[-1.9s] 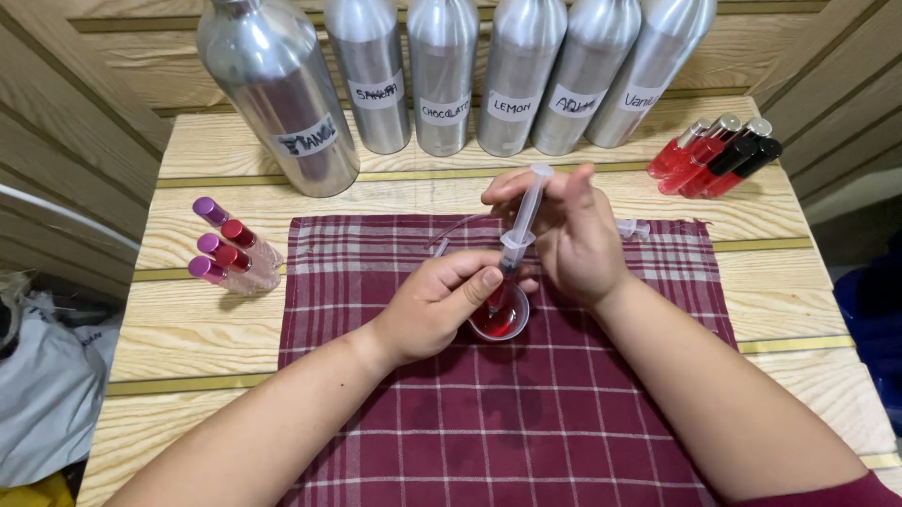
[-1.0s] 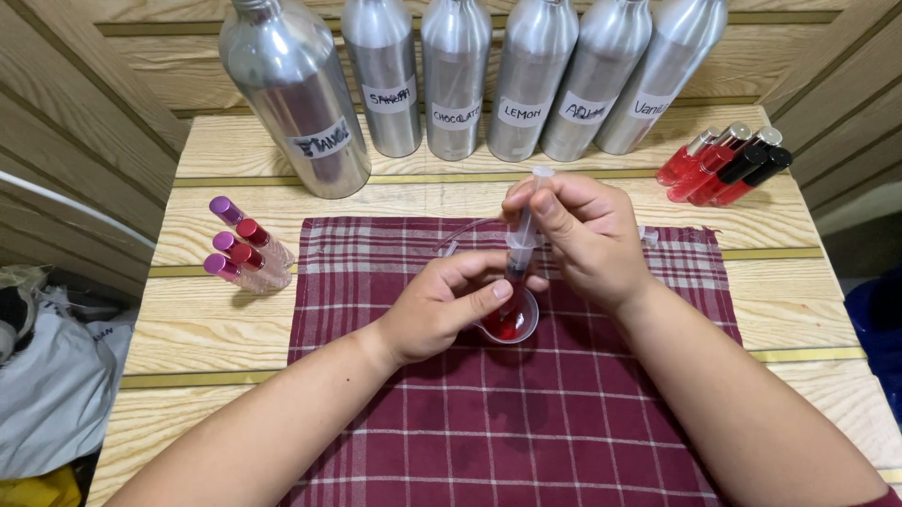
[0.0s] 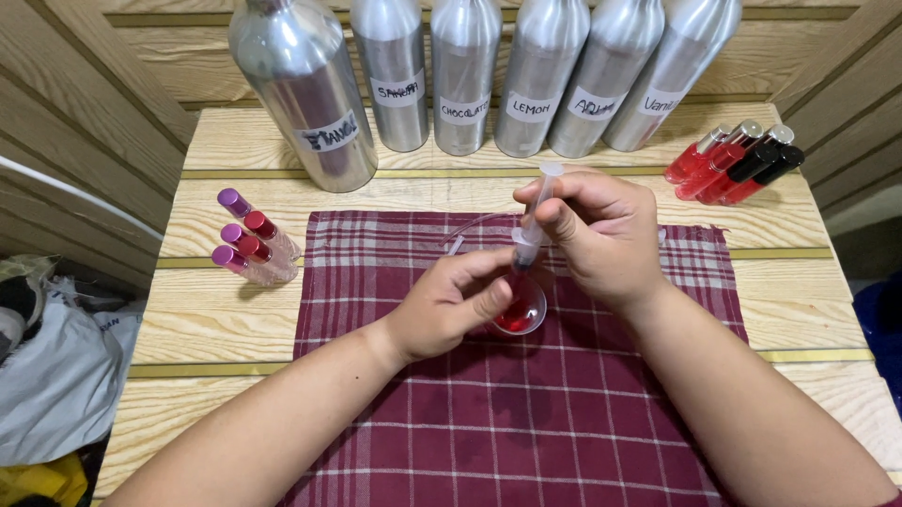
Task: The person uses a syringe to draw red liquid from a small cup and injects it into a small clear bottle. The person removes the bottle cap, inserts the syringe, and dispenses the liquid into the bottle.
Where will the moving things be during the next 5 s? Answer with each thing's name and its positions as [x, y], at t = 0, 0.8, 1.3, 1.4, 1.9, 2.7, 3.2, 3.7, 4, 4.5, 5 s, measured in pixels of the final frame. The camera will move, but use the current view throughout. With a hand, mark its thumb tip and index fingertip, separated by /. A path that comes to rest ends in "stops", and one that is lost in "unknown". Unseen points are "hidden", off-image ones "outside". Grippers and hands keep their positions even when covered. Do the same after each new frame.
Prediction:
syringe with needle: [526, 248] [525, 250] [531, 257] [529, 255] [533, 254] [536, 253] [537, 253] stops
left hand: [513, 283]/[539, 248] [514, 270]/[543, 252] [530, 295]/[547, 270] [529, 294]/[543, 270] [531, 295]/[545, 274] [533, 295]/[548, 271] [534, 297]/[549, 267] [536, 298]/[551, 268] [535, 298]/[552, 273] stops
right hand: [543, 201]/[528, 193] [534, 202]/[523, 200] [543, 201]/[531, 214] [549, 196]/[535, 205] [548, 198]/[534, 210] [557, 191]/[541, 202] [564, 187]/[547, 199] [568, 180]/[552, 189] [572, 176]/[553, 186] [580, 173]/[559, 182] [582, 174]/[561, 181]

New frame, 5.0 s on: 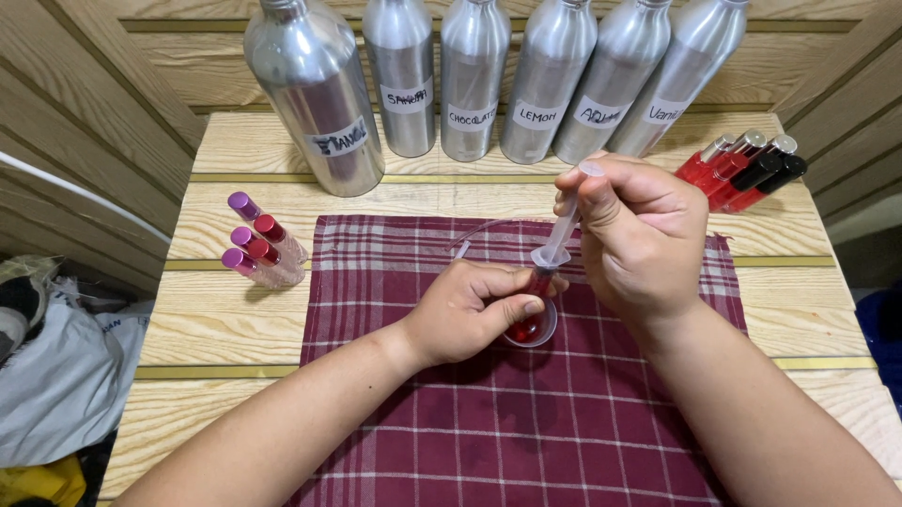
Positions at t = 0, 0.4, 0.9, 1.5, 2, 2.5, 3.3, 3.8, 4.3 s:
syringe with needle: [550, 258] [553, 259] [550, 260] [551, 248] [567, 212] [571, 217] [562, 252] [552, 241] [549, 246]
left hand: [545, 301]/[561, 278] [546, 303]/[562, 280] [543, 304]/[561, 277] [534, 319]/[547, 285] [536, 380]/[541, 307] [537, 368]/[535, 304] [534, 361]/[530, 304] [541, 365]/[528, 316] [543, 364]/[534, 319]
right hand: [590, 179]/[569, 185] [601, 178]/[579, 181] [593, 183]/[580, 180] [539, 288]/[524, 262] [553, 242]/[546, 203] [553, 256]/[548, 208] [539, 304]/[535, 242] [528, 283]/[530, 230] [524, 286]/[529, 234]

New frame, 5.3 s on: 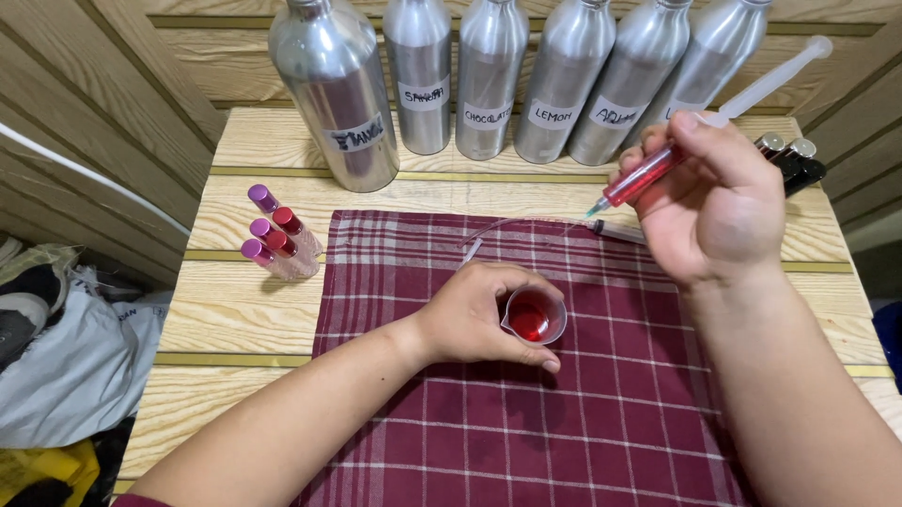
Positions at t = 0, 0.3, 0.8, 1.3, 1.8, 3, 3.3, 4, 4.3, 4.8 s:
syringe with needle: [696, 135] [657, 160] [635, 232] [641, 227] [628, 220] stops
small plastic measuring cup: [534, 315] [535, 315] [540, 311] [538, 311] [538, 311] [527, 295] [520, 286] [427, 201] stops
left hand: [551, 370]/[560, 305] [556, 367]/[562, 308] [565, 355]/[567, 288] [555, 362]/[540, 254] [463, 233]/[460, 218] [526, 354]/[526, 261] [524, 321]/[528, 254] [429, 223]/[433, 162] [447, 227]/[426, 140] [454, 260]/[448, 263]
right hand: [681, 125]/[683, 137] [637, 154]/[643, 157] [650, 209]/[628, 214] [658, 205]/[635, 210] [644, 200]/[626, 203] [651, 199]/[622, 202] [652, 200]/[622, 203] [649, 199]/[621, 202] [648, 198]/[621, 201] [634, 201]/[617, 214]

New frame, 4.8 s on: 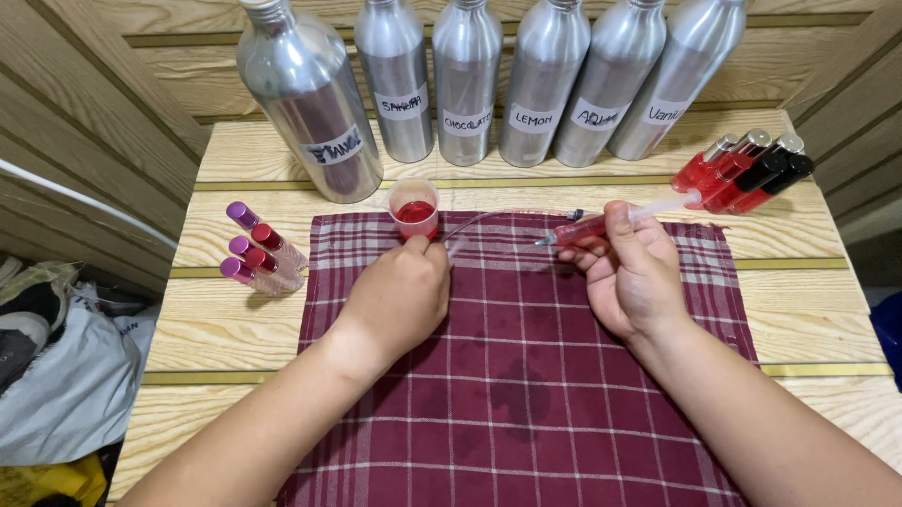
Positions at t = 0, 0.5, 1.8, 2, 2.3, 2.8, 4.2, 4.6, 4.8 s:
syringe with needle: [613, 220] [613, 219] [591, 236] [592, 240] [587, 252] [558, 223] [531, 254] stops
clear needle cap: [454, 249] [473, 258] [470, 260] [468, 262] [461, 268] [441, 246] [458, 253] stops
left hand: [438, 269]/[433, 273] [466, 268]/[459, 262] [469, 265]/[478, 253] [467, 266]/[476, 257] [463, 269]/[473, 265] [445, 246]/[455, 239] [430, 269]/[453, 246] stops
right hand: [618, 204]/[602, 217] [619, 202]/[606, 214] [571, 244]/[583, 224] [572, 251]/[583, 229] [563, 267]/[576, 240] [621, 217]/[634, 184] [570, 264]/[552, 209] [575, 267]/[556, 209] [569, 268]/[544, 219]

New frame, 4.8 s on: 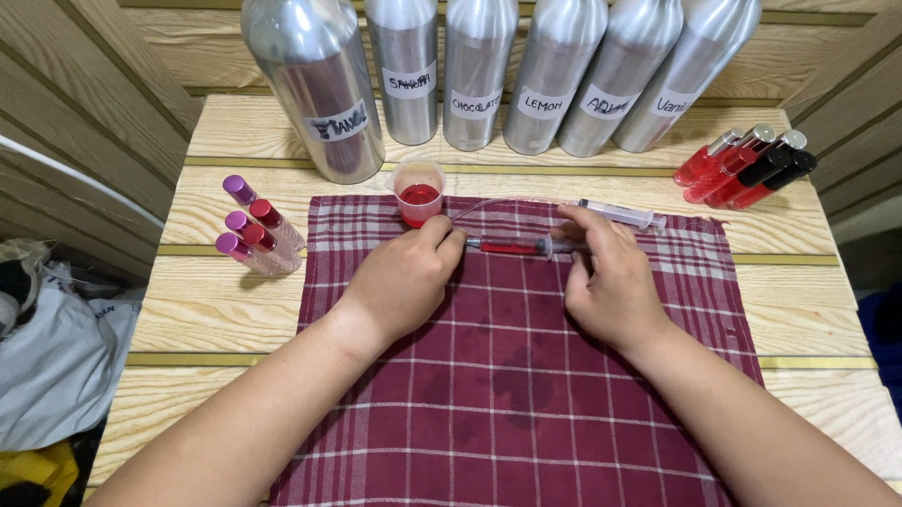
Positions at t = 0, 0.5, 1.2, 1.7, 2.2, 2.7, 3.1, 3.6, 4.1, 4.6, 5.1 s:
small clear roller bottle: [287, 232] [287, 232] [288, 233] [288, 234] [284, 197] [529, 329] [551, 282] stops
purple bottle cap: [240, 190] [240, 190] [240, 190] [248, 198] [252, 166] [493, 302] [517, 280] stops
left hand: [438, 262]/[460, 239] [472, 273]/[471, 248] [382, 172]/[364, 207] [264, 167]/[224, 208] [266, 155]/[236, 189] [499, 281]/[497, 286] [513, 276]/[514, 255] [510, 270]/[509, 276] [508, 283]/[506, 261] [492, 254]/[494, 290] [504, 262]/[490, 290]
right hand: [577, 260]/[556, 210] [530, 277]/[575, 231] [595, 266]/[577, 229] [585, 263]/[583, 229] [580, 263]/[585, 226] [574, 321]/[552, 291] [541, 292]/[542, 273] stops

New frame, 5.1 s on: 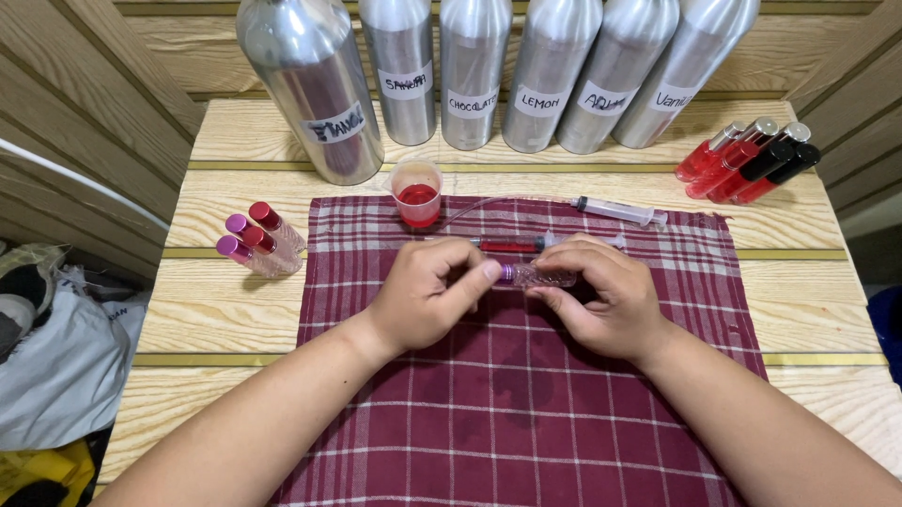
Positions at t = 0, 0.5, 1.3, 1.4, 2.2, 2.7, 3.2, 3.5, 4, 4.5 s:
small clear roller bottle: [544, 276] [545, 277] [547, 272] [546, 273] [548, 269] [523, 284] [503, 309] [501, 317] stops
purple bottle cap: [503, 273] [497, 274] hidden hidden hidden [372, 242] stops
left hand: [497, 260]/[485, 287] [489, 288]/[489, 266] [445, 326]/[436, 307] [406, 321]/[408, 299] [433, 273]/[398, 263] [526, 293]/[540, 259] [505, 313]/[521, 303] [509, 320]/[522, 309] [508, 319]/[524, 310] [510, 324]/[521, 316]
right hand: [531, 284]/[536, 269] [531, 283]/[536, 269] [539, 278]/[549, 262] [540, 277]/[549, 264] [541, 280]/[550, 252] [539, 291]/[524, 269] [515, 318]/[524, 304] [515, 325]/[524, 314] [519, 324]/[530, 314] [515, 329]/[525, 325]

